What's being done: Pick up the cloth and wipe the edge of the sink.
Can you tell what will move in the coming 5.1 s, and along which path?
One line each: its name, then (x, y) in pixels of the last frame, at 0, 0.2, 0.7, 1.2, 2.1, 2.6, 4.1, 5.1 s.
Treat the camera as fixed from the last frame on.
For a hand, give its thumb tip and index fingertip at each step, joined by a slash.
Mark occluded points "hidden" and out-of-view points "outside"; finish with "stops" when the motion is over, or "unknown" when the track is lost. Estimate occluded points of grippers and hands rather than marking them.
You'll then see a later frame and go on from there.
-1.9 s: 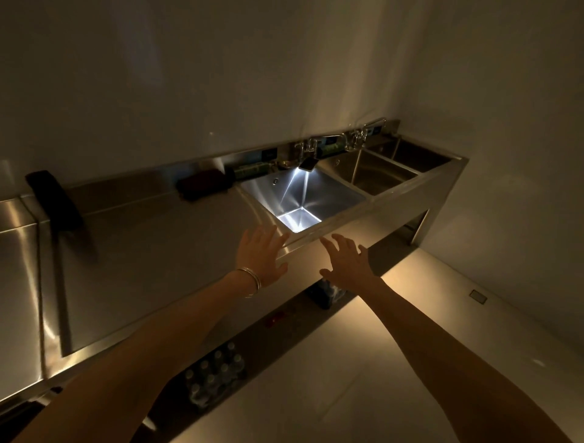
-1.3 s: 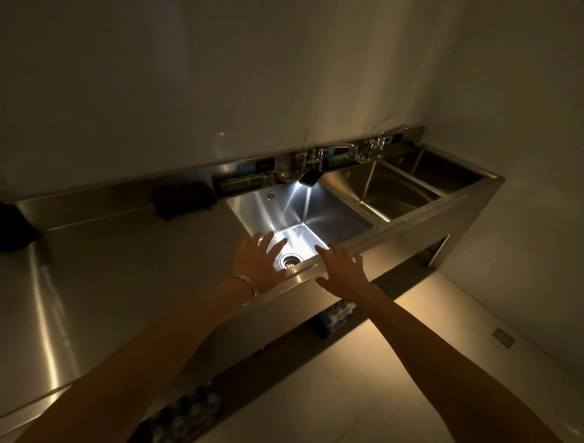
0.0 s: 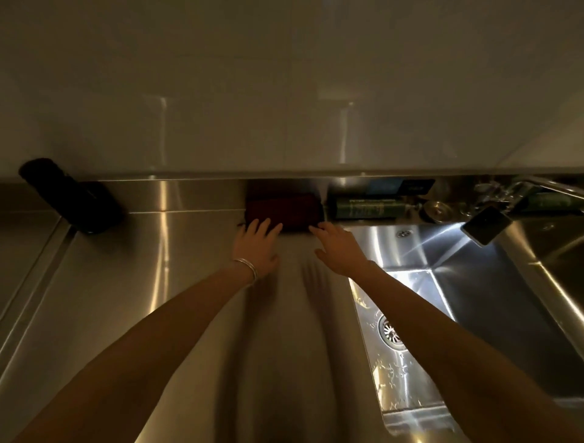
dark reddish-brown cloth: (284, 212) (284, 212) (275, 215) (288, 229) outside (484, 439) outside outside
left hand: (279, 253)/(279, 219) (277, 233)/(275, 202) (265, 228)/(259, 200) (273, 240)/(272, 204) outside/(360, 396) outside outside/(480, 410) outside
right hand: (316, 247)/(312, 222) (305, 222)/(301, 202) (277, 219)/(283, 201) (295, 238)/(296, 219) outside/(409, 441) outside/(503, 427) outside outside

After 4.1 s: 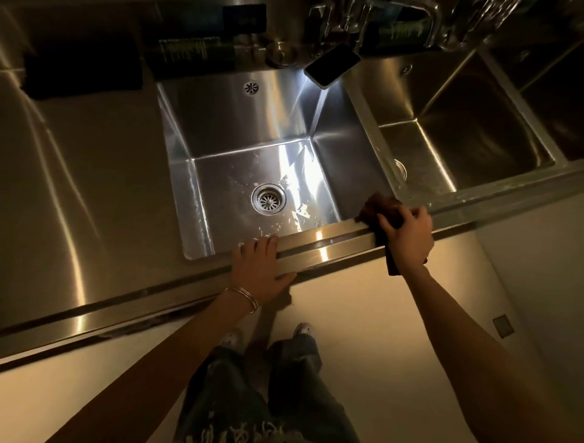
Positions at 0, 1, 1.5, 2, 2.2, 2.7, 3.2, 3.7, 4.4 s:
dark reddish-brown cloth: (381, 219) (420, 206) (435, 195) (414, 167) (415, 163) (394, 168) (393, 175) (377, 139) (355, 102)
left hand: (295, 267)/(275, 231) (377, 241)/(360, 207) (388, 237)/(371, 202) (412, 234)/(375, 211) (414, 232)/(376, 210) (414, 230)/(377, 205) (416, 228)/(379, 205) (413, 208)/(391, 203) (415, 208)/(395, 208)
right hand: (382, 216)/(394, 209) (415, 209)/(425, 199) (433, 202)/(440, 191) (414, 170)/(414, 159) (414, 172)/(413, 160) (391, 177)/(384, 159) (390, 182)/(385, 167) (375, 147)/(371, 136) (354, 105)/(351, 93)

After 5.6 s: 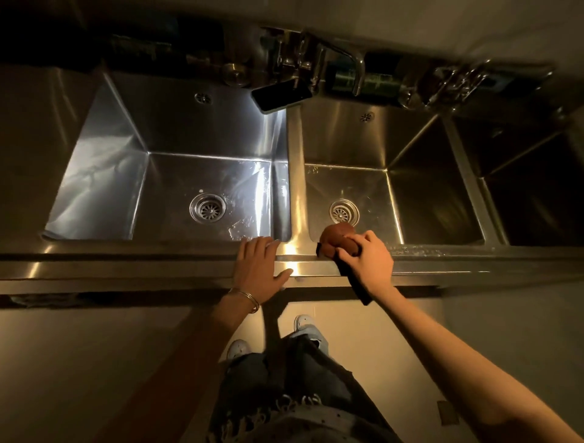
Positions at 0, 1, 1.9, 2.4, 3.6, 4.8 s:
dark reddish-brown cloth: (340, 245) (406, 248) (490, 254) (487, 226) (493, 239) (296, 241)
left hand: (291, 267)/(279, 239) (383, 270)/(362, 241) (430, 273)/(415, 243) (447, 276)/(430, 249) (455, 268)/(434, 239) (285, 269)/(257, 240)
right hand: (337, 248)/(344, 238) (406, 253)/(408, 242) (488, 252)/(492, 245) (485, 225)/(488, 219) (494, 247)/(490, 236) (298, 248)/(292, 234)

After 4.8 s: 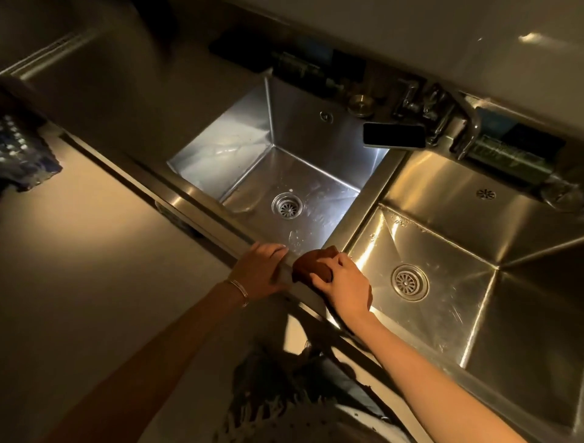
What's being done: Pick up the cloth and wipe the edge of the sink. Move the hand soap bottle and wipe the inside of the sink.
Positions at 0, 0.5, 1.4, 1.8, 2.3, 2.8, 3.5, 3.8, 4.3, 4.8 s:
dark reddish-brown cloth: (315, 268) (262, 233) (291, 130) (303, 109) (309, 93) (317, 80) (326, 97) (314, 122) (310, 123) (320, 118)
green pump soap bottle: (301, 71) (301, 71) (301, 71) (300, 68) (305, 80) (249, 80) (246, 69) (277, 48) (312, 30) (312, 38)
left hand: (289, 284)/(285, 246) (225, 232)/(231, 199) (262, 129)/(274, 105) (288, 86)/(302, 63) (297, 83)/(307, 63) (237, 100)/(248, 77) (239, 94)/(252, 70) (271, 69)/(278, 47) (310, 61)/(309, 43) (310, 75)/(301, 71)
right hand: (311, 274)/(316, 260) (256, 238)/(269, 227) (288, 126)/(300, 124) (300, 106)/(314, 105) (307, 89)/(321, 90) (315, 75)/(326, 77) (322, 95)/(334, 94) (313, 116)/(322, 119) (310, 118)/(319, 117) (320, 113)/(330, 114)

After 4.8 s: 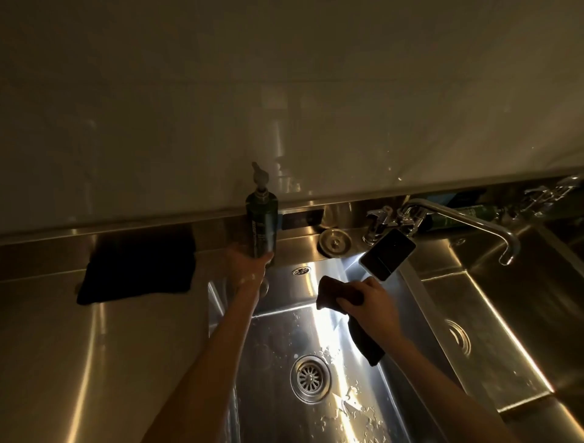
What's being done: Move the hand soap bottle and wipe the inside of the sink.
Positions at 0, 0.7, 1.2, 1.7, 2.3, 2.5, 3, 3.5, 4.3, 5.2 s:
dark reddish-brown cloth: (341, 299) (354, 303) (345, 290) (310, 253) (334, 285) (346, 312) (339, 327) (307, 352) (217, 362) (223, 346)
round metal sink stopper: (335, 242) (338, 241) (294, 289) (271, 310) (297, 282) (311, 261) (322, 246) (317, 246) stops
left hand: (276, 255)/(249, 250) (340, 243)/(339, 236) (295, 287)/(297, 283) (275, 302)/(279, 298) (297, 278)/(301, 277) (311, 261)/(315, 258) (322, 246)/(322, 242) (251, 309)/(249, 311) (197, 357)/(196, 331) (200, 349)/(199, 328)
right hand: (340, 296)/(343, 285) (352, 301)/(357, 289) (342, 292)/(348, 280) (311, 250)/(314, 242) (333, 282)/(335, 273) (345, 310)/(349, 301) (339, 322)/(341, 306) (305, 346)/(306, 331) (215, 343)/(222, 324) (218, 355)/(221, 314)

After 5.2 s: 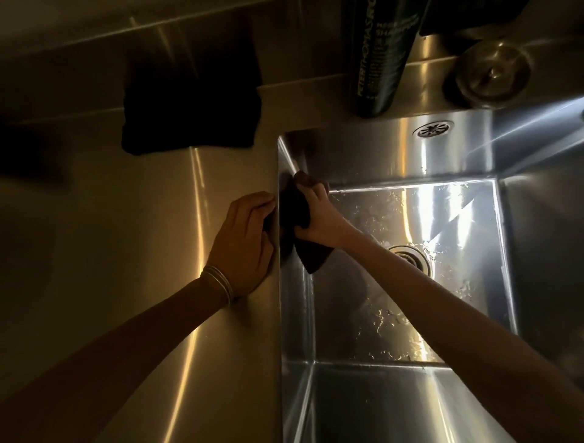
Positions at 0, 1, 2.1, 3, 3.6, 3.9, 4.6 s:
dark reddish-brown cloth: (299, 224) (306, 232) (296, 285) (297, 353) (298, 375) (299, 386) (307, 308)
left hand: (267, 230)/(267, 201) (270, 236)/(269, 203) (271, 237)/(270, 208) (291, 305)/(277, 298) (293, 305)/(278, 298) (290, 304)/(277, 296) (291, 300)/(279, 296)
right hand: (293, 232)/(299, 184) (318, 239)/(310, 210) (298, 307)/(303, 260) (306, 366)/(300, 317) (313, 388)/(303, 341) (310, 405)/(298, 355) (311, 315)/(309, 288)

